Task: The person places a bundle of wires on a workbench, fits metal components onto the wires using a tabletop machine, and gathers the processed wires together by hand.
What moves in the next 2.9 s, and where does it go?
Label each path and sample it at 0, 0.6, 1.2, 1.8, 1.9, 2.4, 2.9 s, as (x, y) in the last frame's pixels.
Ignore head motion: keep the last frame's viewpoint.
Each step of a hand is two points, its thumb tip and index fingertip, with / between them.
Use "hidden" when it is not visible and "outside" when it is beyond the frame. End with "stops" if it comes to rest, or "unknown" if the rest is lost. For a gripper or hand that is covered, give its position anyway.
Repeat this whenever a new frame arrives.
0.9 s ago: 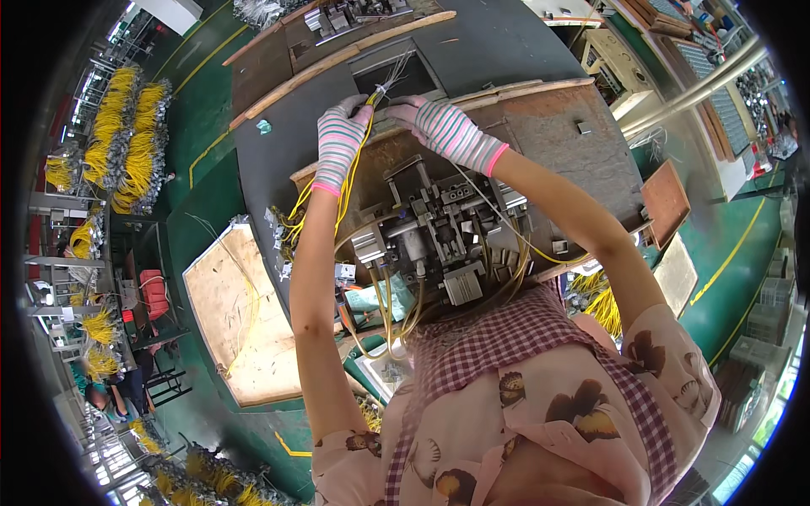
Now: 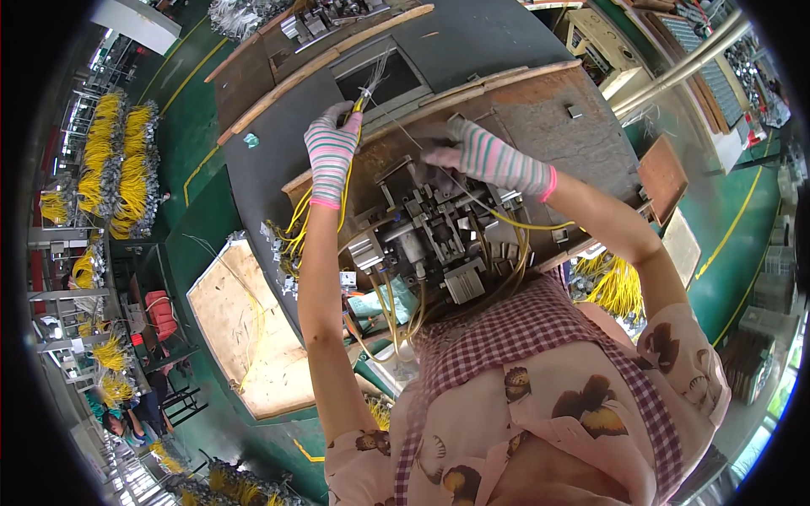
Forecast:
bundle of yellow wires with metal components: (306, 210) (306, 214) (294, 225) (314, 202) (327, 197) stops
single yellow wire with metal end: (499, 216) (529, 183) (488, 71) (465, 120) stops
left hand: (357, 114)/(349, 107) (357, 122)/(349, 116) (333, 115)/(329, 113) (384, 124)/(373, 105) (419, 134)/(407, 115) (377, 156)/(370, 142) (242, 231)/(236, 247)
right hand: (420, 151)/(409, 143) (410, 135)/(402, 115) (356, 100)/(360, 100) (524, 154)/(516, 127) (547, 186)/(539, 156) (565, 212)/(553, 204) (557, 224)/(547, 211)

